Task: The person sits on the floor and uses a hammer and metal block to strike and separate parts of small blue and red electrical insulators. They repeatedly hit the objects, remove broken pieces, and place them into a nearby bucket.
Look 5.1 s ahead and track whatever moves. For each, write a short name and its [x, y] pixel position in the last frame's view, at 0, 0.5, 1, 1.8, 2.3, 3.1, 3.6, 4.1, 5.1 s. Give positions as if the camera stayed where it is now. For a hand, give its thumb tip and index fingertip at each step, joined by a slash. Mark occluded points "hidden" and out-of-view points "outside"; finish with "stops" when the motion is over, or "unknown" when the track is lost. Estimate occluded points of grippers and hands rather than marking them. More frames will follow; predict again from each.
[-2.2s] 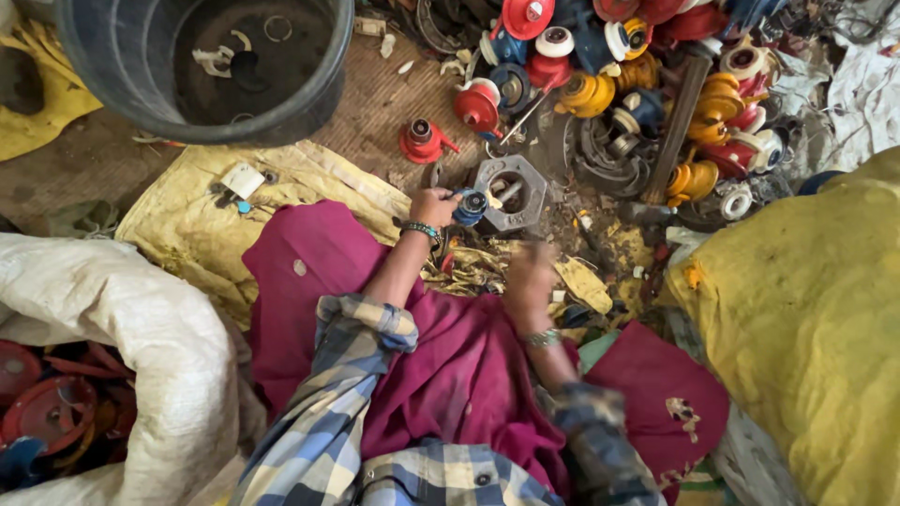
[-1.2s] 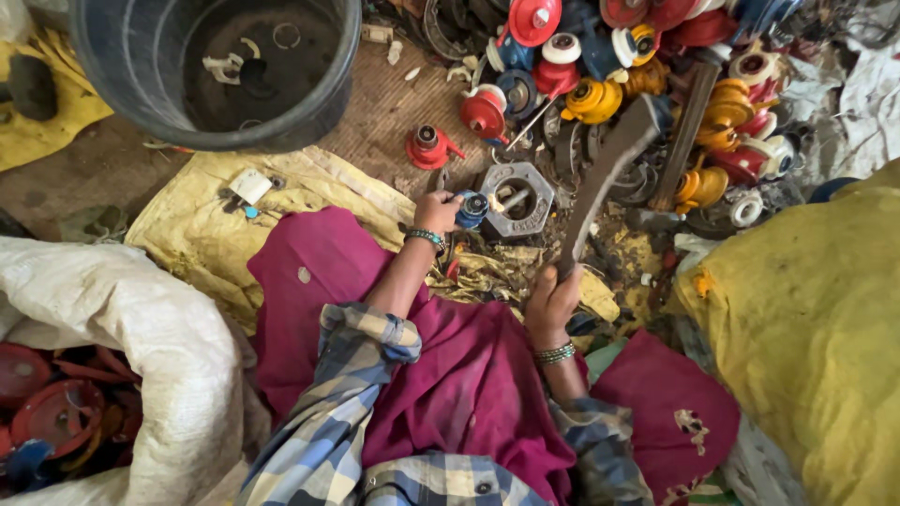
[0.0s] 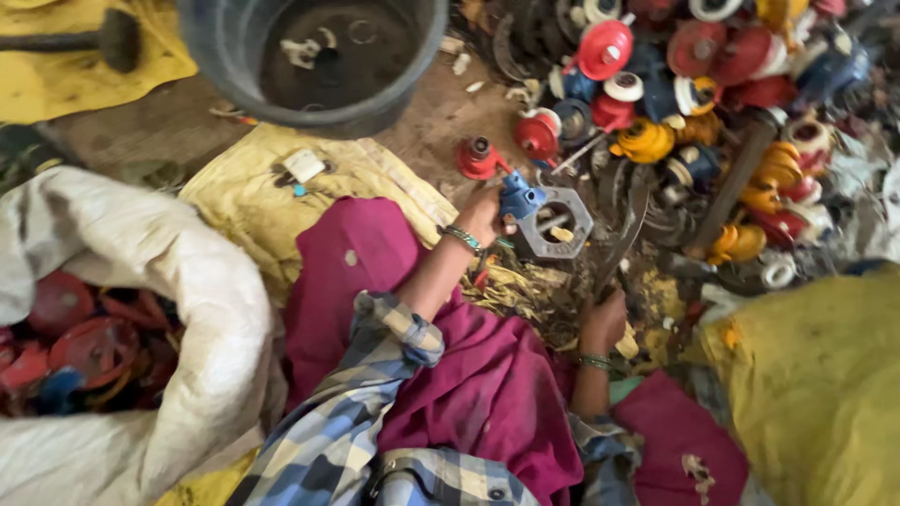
blue insulator body: [520, 198] [373, 136] [74, 380] stops
long curved metal blade: [627, 232] hidden hidden [598, 196] stops
left hand: [512, 177]/[519, 187] [390, 89]/[408, 102] [213, 127]/[195, 85] [531, 188]/[537, 196] [511, 174]/[515, 182] [501, 164]/[509, 164] [502, 158]/[513, 159] [446, 133]/[454, 125] [409, 126]/[424, 110]
right hand: [588, 292]/[610, 291] [601, 263]/[620, 252] [604, 256]/[623, 246] [605, 276]/[619, 269] [632, 202]/[656, 187] [566, 252]/[579, 245] [573, 258]/[566, 250] [573, 209]/[573, 202] [523, 226]/[527, 215]

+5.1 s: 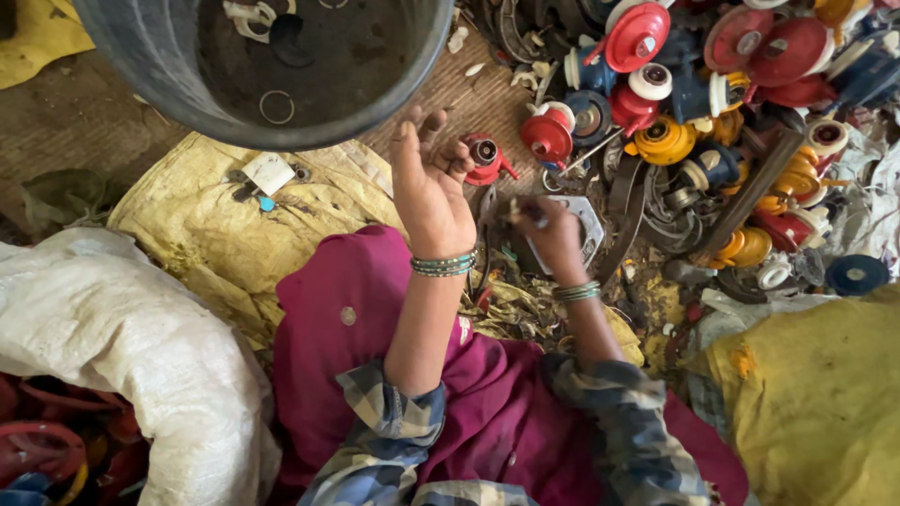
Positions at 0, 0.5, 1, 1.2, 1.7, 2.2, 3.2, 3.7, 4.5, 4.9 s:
whitish broken ring piece: hidden hidden hidden hidden hidden outside hidden hidden [268, 13] hidden
left hand: [404, 131]/[418, 105] [396, 136]/[408, 112] [380, 145]/[393, 117] [384, 152]/[399, 124] [383, 152]/[401, 127] [362, 139]/[376, 117] [375, 133]/[389, 110] [378, 126]/[393, 105] [373, 126]/[388, 106] [362, 121]/[372, 99]
right hand: [518, 219]/[522, 206] [520, 198]/[519, 189] [546, 94]/[542, 90] [537, 92]/[528, 78] [485, 94]/[486, 79] outside [509, 242]/[512, 230] [515, 244]/[511, 235] [481, 209]/[477, 200] [554, 168]/[560, 144]

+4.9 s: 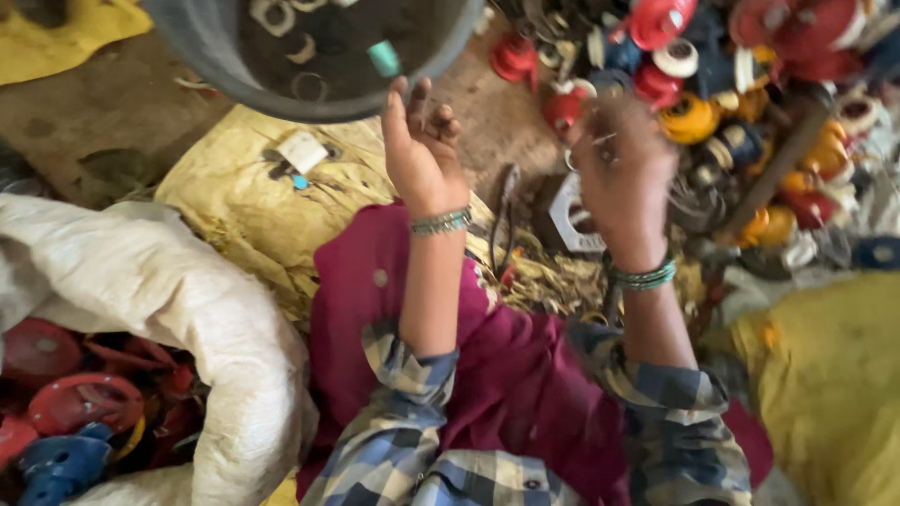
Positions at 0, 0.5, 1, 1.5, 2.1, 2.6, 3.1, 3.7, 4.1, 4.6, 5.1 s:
flat blue round cap: [879, 253] [879, 253] [879, 253] [879, 253] [739, 243] [635, 236] [536, 284] [192, 298] [38, 378] [38, 378] hidden
small teal fragment: [384, 58] [338, 65] stops
small red fragment: [508, 275] [508, 275] [565, 275] [540, 235] hidden hidden hidden hidden hidden hidden hidden
left hand: [391, 100]/[400, 79] [485, 101]/[487, 99] [561, 206]/[557, 200] [498, 193]/[511, 211] [88, 274]/[47, 275] [389, 270]/[335, 215] [508, 314]/[513, 292] [76, 273]/[131, 264] [221, 188]/[142, 203] [193, 273]/[114, 234] [492, 230]/[487, 197]
right hand: [580, 141]/[587, 116] [525, 276]/[524, 258] [549, 266]/[557, 263] [628, 326]/[633, 316] [637, 289]/[644, 281] [653, 248]/[667, 234] [597, 264]/[569, 251] [604, 222]/[594, 211] [607, 216]/[598, 207] [636, 252]/[629, 241] [692, 281]/[694, 272]

